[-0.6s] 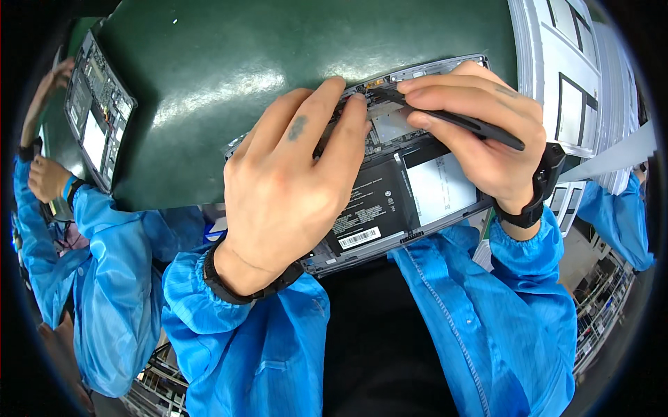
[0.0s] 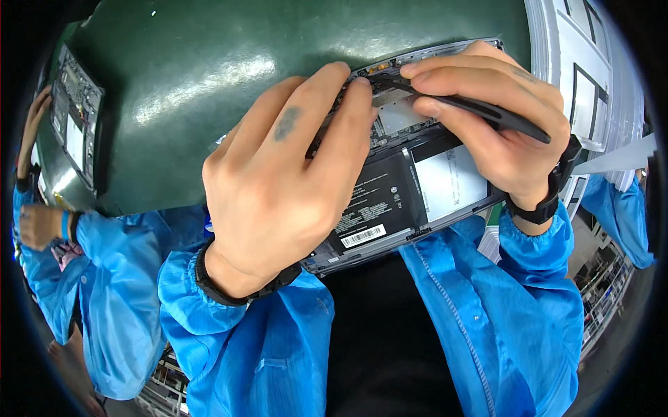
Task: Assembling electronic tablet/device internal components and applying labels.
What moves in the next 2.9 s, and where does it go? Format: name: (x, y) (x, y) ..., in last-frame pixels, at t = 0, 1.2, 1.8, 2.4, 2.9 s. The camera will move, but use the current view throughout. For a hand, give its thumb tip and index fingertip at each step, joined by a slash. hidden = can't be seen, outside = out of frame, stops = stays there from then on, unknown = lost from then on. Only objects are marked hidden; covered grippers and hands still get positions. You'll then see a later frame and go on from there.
open tablet chassis with battery and circuit board: (374, 162) (373, 142) outside hidden hidden
black tweezers: (470, 106) (523, 127) (589, 171) (593, 189) (604, 131)
left hand: (343, 114)/(355, 88) (230, 215)/(225, 215) (147, 57)/(174, 21) unknown
right hand: (426, 106)/(422, 79) (496, 129)/(512, 109) (561, 157)/(580, 145) (579, 160)/(591, 151) (594, 118)/(603, 109)

